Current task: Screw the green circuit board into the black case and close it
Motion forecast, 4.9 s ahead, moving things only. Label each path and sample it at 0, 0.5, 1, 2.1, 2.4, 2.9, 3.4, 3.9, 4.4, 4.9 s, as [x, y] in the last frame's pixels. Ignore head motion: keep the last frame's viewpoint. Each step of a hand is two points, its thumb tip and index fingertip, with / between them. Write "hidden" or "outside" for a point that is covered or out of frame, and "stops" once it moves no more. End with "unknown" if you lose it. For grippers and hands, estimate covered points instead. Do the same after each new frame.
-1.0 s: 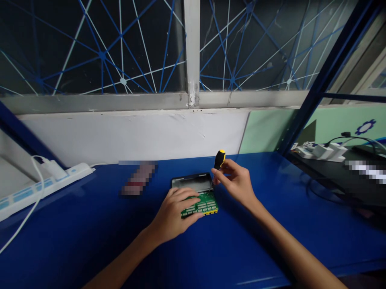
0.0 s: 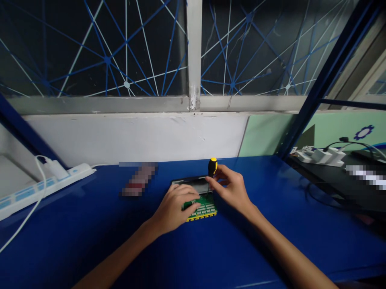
left hand: [200, 204]/[203, 201] [209, 190]/[209, 193] [208, 187]/[211, 192] [209, 190]/[213, 195] [206, 190]/[213, 196] [208, 191]/[210, 193] [206, 191]/[213, 193] [208, 190]/[213, 193] [205, 191]/[212, 195] [210, 191]/[212, 193]
right hand: [208, 179]/[211, 175] [207, 180]/[209, 169] [209, 177]/[205, 154] [212, 182]/[209, 156] stops

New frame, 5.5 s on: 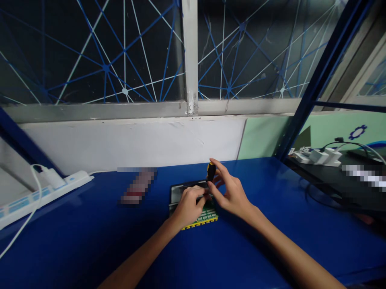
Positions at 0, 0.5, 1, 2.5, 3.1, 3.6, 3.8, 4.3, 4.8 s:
black and yellow screwdriver: [210, 177] [210, 178] [211, 177] [210, 178] [213, 177] [213, 177] [220, 172] [227, 171] [226, 168]
right hand: [212, 184]/[211, 160] [210, 185]/[209, 161] [209, 185]/[212, 160] [212, 185]/[209, 161] [209, 186]/[212, 161] [209, 184]/[212, 161] [214, 176]/[223, 154] [223, 171]/[226, 155] [221, 170]/[226, 154]

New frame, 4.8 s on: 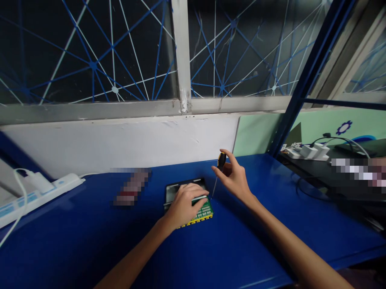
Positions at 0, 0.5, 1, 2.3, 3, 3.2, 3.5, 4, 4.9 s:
black and yellow screwdriver: [220, 166] [218, 169] [226, 163] [225, 166] [190, 171] [180, 174] [179, 178] [175, 180] [173, 181]
left hand: [207, 199]/[211, 196] [207, 202]/[210, 204] [196, 181]/[198, 185] [193, 177]/[195, 183] [183, 197]/[188, 194] [178, 198]/[184, 197] [177, 199]/[184, 198] [178, 199]/[181, 199] [176, 200]/[178, 204]
right hand: [215, 168]/[219, 152] [212, 170]/[218, 153] [221, 161]/[236, 150] [220, 163]/[235, 156] [180, 177]/[187, 154] [171, 181]/[176, 158] [171, 185]/[175, 162] [170, 189]/[171, 165] [173, 192]/[173, 165]

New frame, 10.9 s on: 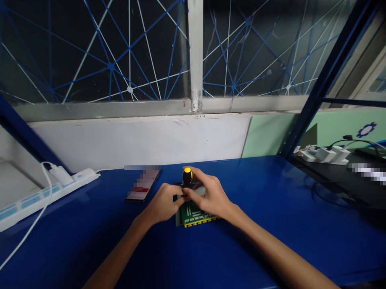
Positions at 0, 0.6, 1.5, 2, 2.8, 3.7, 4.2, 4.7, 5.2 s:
black and yellow screwdriver: [188, 180] [187, 180] [189, 183] [190, 183] [188, 180] [234, 180] [231, 187] hidden hidden
green circuit board in black case base: [201, 212] [201, 212] [201, 212] [201, 212] [201, 212] [203, 210] [204, 207] [201, 190] [202, 183]
left hand: [189, 196]/[188, 204] [188, 196]/[189, 204] [188, 198]/[187, 208] [188, 199]/[188, 207] [188, 197]/[191, 204] [200, 234]/[201, 204] [200, 221]/[199, 204] [194, 189]/[195, 194] [181, 171]/[188, 182]
right hand: [188, 190]/[184, 169] [187, 191]/[183, 177] [183, 192]/[194, 192] [183, 193]/[192, 192] [187, 191]/[186, 187] [234, 182]/[230, 169] [231, 179]/[230, 169] [217, 201]/[218, 190] [220, 184]/[230, 192]

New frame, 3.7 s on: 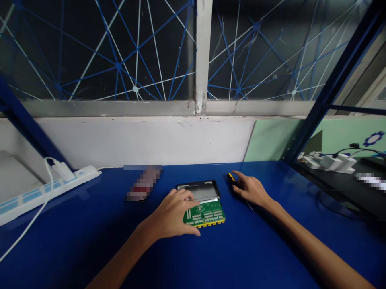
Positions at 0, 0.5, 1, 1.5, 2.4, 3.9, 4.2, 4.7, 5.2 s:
black and yellow screwdriver: [236, 184] [232, 191] hidden hidden hidden hidden hidden hidden hidden
green circuit board in black case base: [203, 214] [204, 210] [202, 193] [203, 186] [198, 187] [199, 194] stops
left hand: [199, 239]/[201, 207] [201, 226]/[200, 207] [195, 192]/[196, 197] [183, 172]/[189, 185] [186, 189]/[182, 195] [187, 210]/[176, 207] [186, 210]/[176, 207] [187, 204]/[180, 202] [186, 210]/[184, 189]
right hand: [236, 186]/[232, 173] [233, 183]/[232, 173] [219, 205]/[220, 194] [222, 188]/[232, 196] [210, 198]/[214, 176] [209, 206]/[214, 192] [209, 206]/[214, 193] [210, 207]/[212, 186] [211, 208]/[212, 188]

